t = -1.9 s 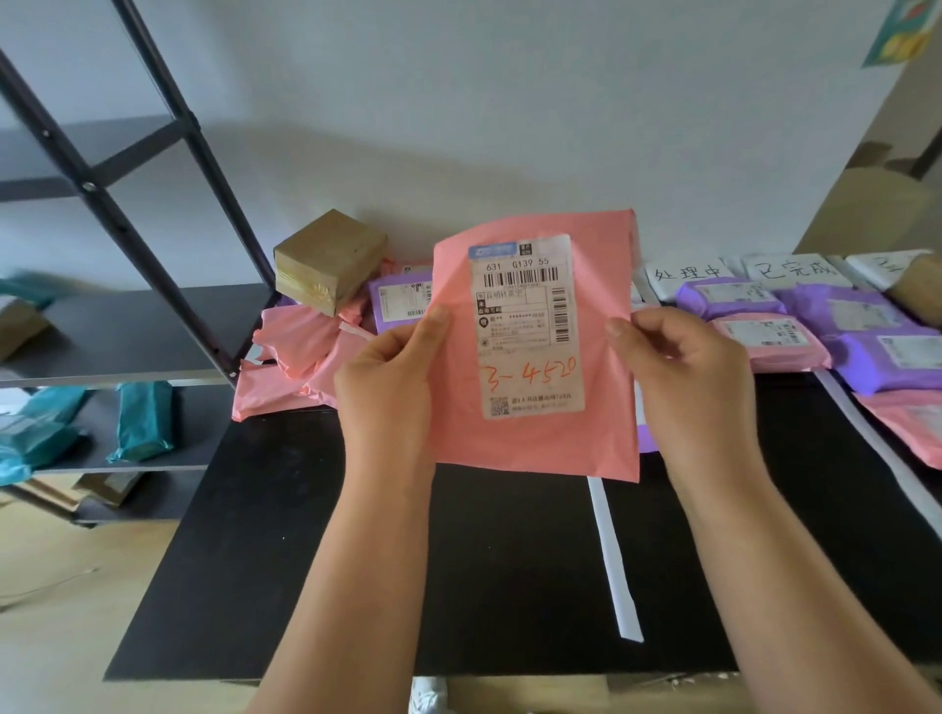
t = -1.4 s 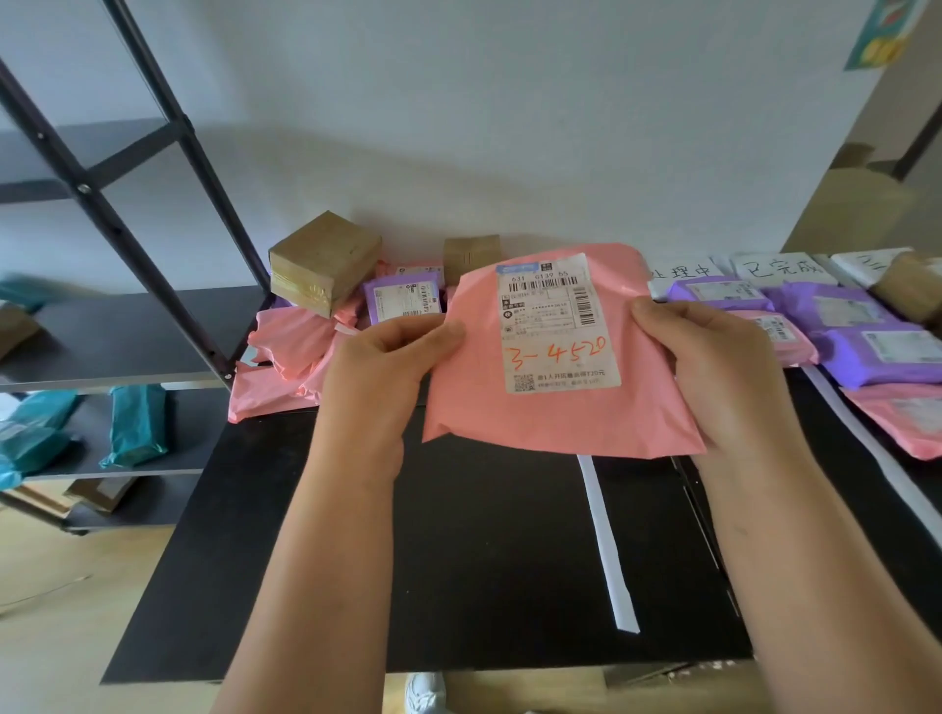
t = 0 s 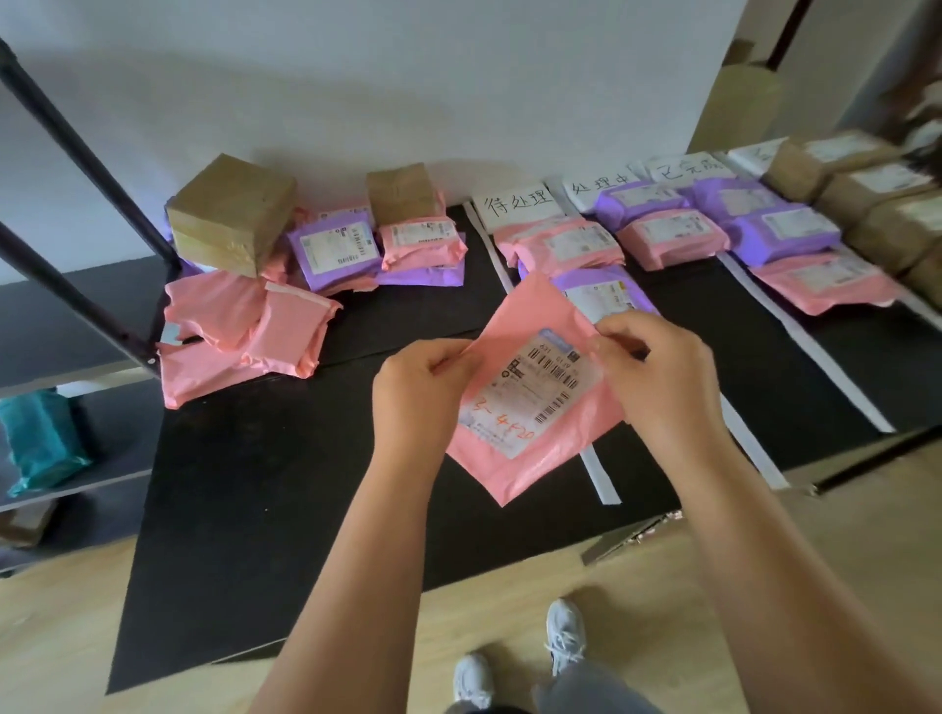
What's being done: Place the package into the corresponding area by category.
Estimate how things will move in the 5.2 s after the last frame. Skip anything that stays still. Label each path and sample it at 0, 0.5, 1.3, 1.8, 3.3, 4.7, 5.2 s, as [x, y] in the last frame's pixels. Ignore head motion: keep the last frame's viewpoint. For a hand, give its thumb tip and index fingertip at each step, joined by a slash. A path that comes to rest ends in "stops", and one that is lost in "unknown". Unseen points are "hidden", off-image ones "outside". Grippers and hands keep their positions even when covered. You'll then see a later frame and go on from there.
flat pink mailer with orange handwriting: [533, 386] [674, 377] [664, 369] [593, 399] stops
pink mailer with yellow-marked label: [291, 328] [291, 328] [291, 328] [291, 328] [318, 343] [437, 284] [434, 274]
left hand: [473, 347]/[475, 331] [564, 407]/[559, 408] [592, 399]/[575, 380] [486, 395]/[461, 374] [258, 371]/[268, 361] [373, 242]/[375, 251] [388, 221]/[387, 236]
right hand: [594, 343]/[587, 336] [707, 362]/[707, 360] [684, 382]/[680, 367] [596, 347]/[591, 359] [325, 369]/[324, 365] [465, 223]/[460, 231] [466, 200]/[466, 207]

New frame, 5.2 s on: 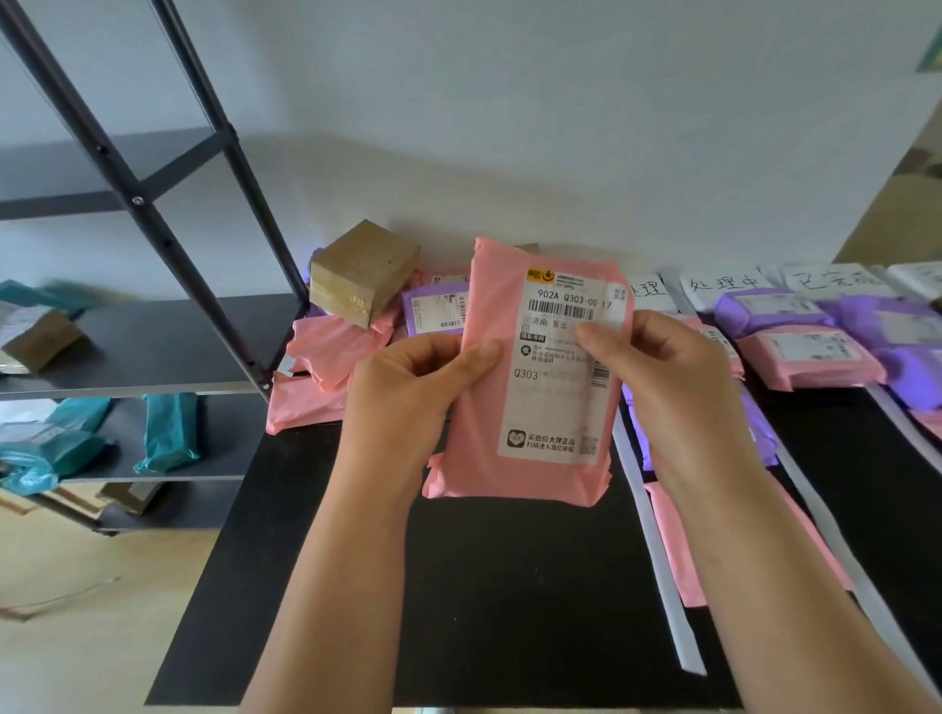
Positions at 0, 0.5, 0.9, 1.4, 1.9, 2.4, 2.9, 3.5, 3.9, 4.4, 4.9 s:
pink mailer with yellow-marked label: [533, 375] [521, 359] [543, 359] [553, 373] [546, 366] [537, 349] [517, 362] [523, 510] [615, 565] [716, 521] [711, 517]
left hand: [500, 343]/[496, 350] [473, 322]/[474, 347] [494, 335]/[503, 346] [515, 354]/[509, 359] [509, 360]/[502, 363] [504, 354]/[495, 351] [479, 372]/[477, 364] [468, 496]/[478, 499] [576, 531]/[563, 500] [690, 542]/[677, 535] [711, 526]/[699, 521]
right hand: [582, 324]/[581, 330] [576, 355]/[568, 369] [600, 345]/[595, 358] [607, 348]/[599, 356] [600, 359]/[601, 369] [596, 378]/[594, 376] [608, 353]/[625, 314] [587, 493]/[580, 480] [716, 568]/[712, 580] [842, 533]/[844, 537] [813, 529]/[806, 510]

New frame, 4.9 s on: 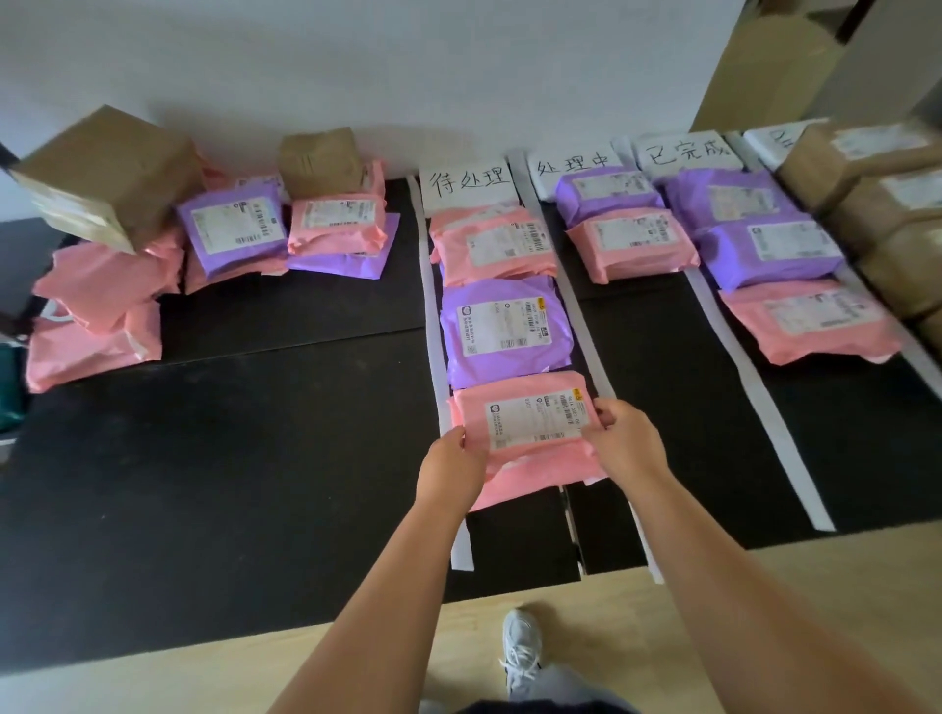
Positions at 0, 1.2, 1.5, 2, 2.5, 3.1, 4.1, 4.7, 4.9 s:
brown cardboard box with handwritten label: [109, 175] [109, 175] [109, 175] [113, 176] [134, 183] [87, 201] [261, 439] [278, 440] [254, 436]
left hand: [476, 438]/[476, 433] [97, 364]/[95, 340] [35, 305]/[39, 282] outside/[11, 176] [30, 179]/[38, 180] outside [152, 497]/[170, 467] [189, 498]/[183, 470] [150, 493]/[151, 466]
right hand: [581, 427]/[581, 408] [195, 342]/[213, 318] [102, 294]/[137, 280] [86, 190]/[115, 207] [101, 196]/[125, 215] [47, 222]/[94, 209] [268, 510]/[301, 471] [265, 475]/[295, 447] [260, 476]/[281, 444]

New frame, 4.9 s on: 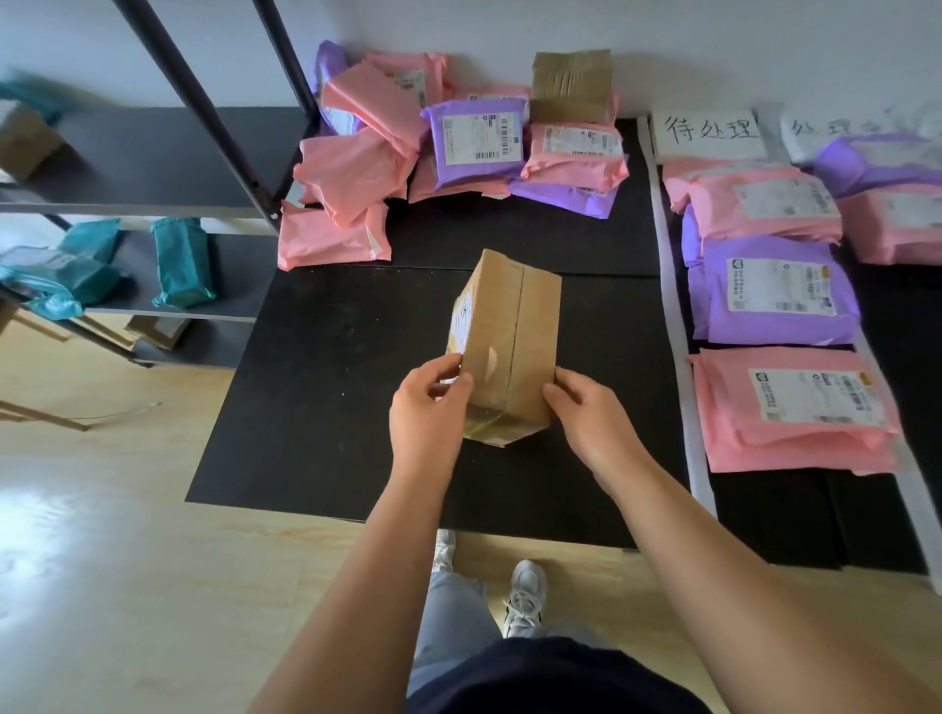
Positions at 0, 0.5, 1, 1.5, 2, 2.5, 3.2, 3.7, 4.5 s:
brown cardboard box with handwritten label: [505, 347] [543, 367] [548, 369] [551, 355] [565, 285] [570, 262] [606, 218] [600, 271] [792, 357]
left hand: [461, 374]/[456, 350] [498, 400]/[475, 362] [503, 407]/[510, 391] [515, 393]/[476, 360] [496, 278]/[471, 274] [490, 227]/[474, 238] [496, 233]/[466, 210] [499, 255]/[479, 210] [665, 343]/[602, 269]
right hand: [547, 384]/[553, 359] [605, 382]/[602, 372] [574, 398]/[592, 385] [585, 394]/[598, 373] [637, 281]/[636, 271] [663, 231]/[658, 240] [727, 230]/[709, 179] [709, 217]/[851, 34] [939, 435]/outside

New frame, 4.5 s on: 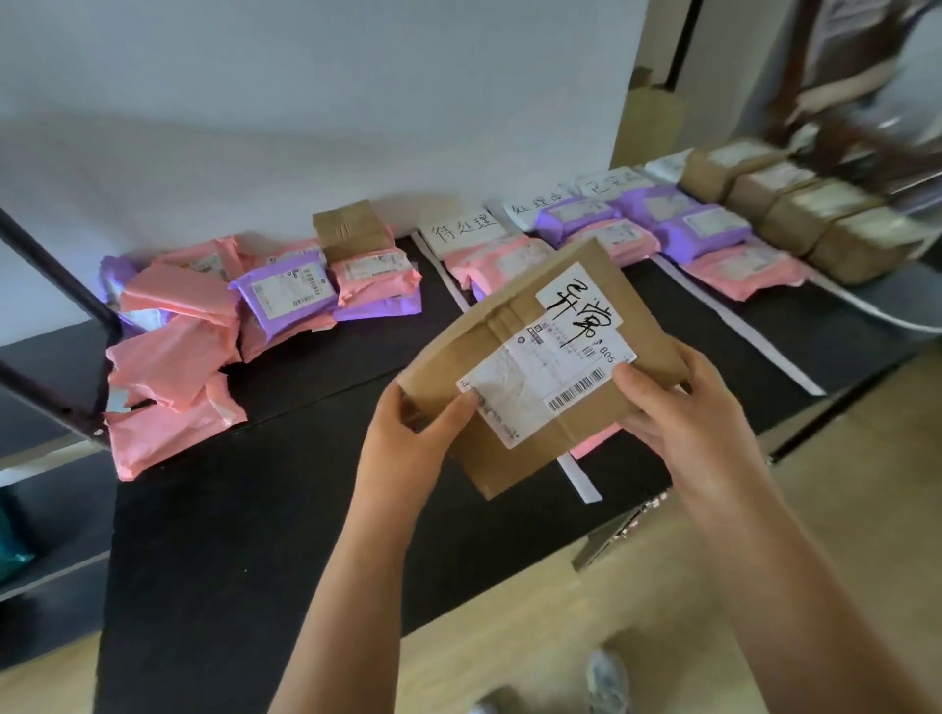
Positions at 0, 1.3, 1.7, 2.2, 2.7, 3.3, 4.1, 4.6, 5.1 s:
brown cardboard box with handwritten label: [542, 365] outside outside outside outside outside hidden hidden hidden
left hand: [468, 390]/[415, 359] outside/[911, 268] outside/[930, 256] [940, 273]/[907, 271] outside/[891, 252] [886, 300]/[830, 291] [608, 540]/[547, 540] [333, 469]/[293, 467] [230, 375]/[216, 365]
right hand: [614, 374]/[640, 341] outside outside outside outside [928, 257]/[906, 240] [643, 451]/[614, 420] [385, 392]/[369, 368] [300, 343]/[305, 316]

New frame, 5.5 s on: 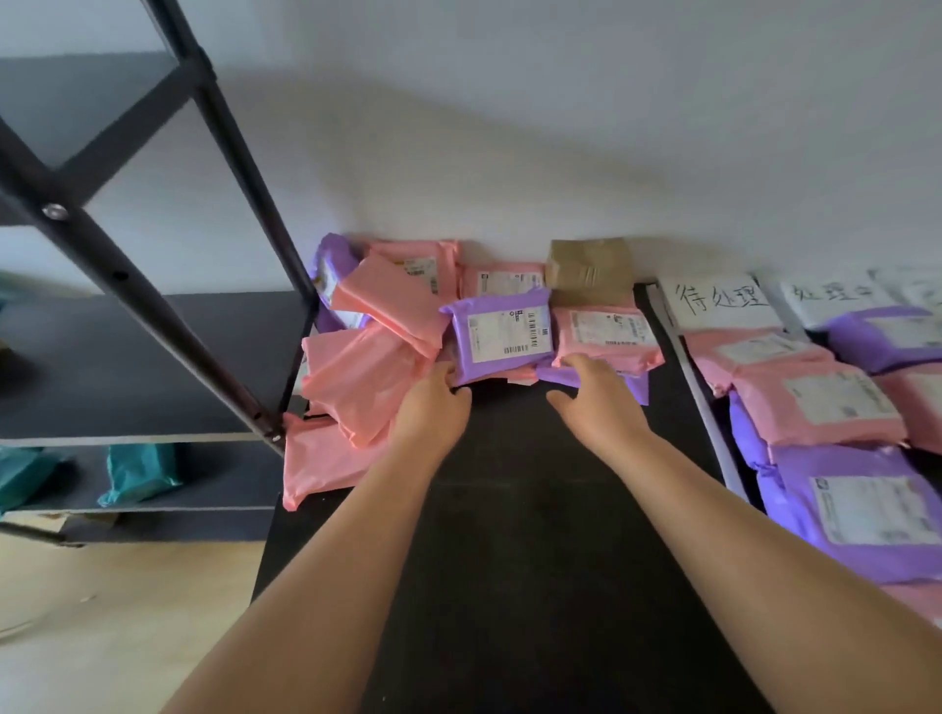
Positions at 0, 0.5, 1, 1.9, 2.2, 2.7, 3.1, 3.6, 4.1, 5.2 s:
small purple mailer with white label: [502, 334] [504, 332] [505, 321] [468, 405] [470, 442] [339, 464] [288, 448] [241, 428] [301, 488] [298, 524]
left hand: [455, 384]/[450, 361] [470, 354]/[463, 347] [469, 334]/[456, 331] [371, 403]/[316, 344] [385, 429]/[390, 411] [157, 432]/[187, 410] [110, 498]/[71, 502] [52, 512]/[7, 544] [93, 532]/[95, 604] [140, 506]/[155, 572]
right hand: [548, 391]/[560, 361] [544, 350]/[552, 326] [548, 320]/[556, 307] [571, 352]/[560, 363] [545, 383]/[535, 402] [409, 505]/[442, 453] [415, 501]/[394, 540] [383, 530]/[358, 519] [444, 475]/[395, 541] [415, 566]/[311, 628]

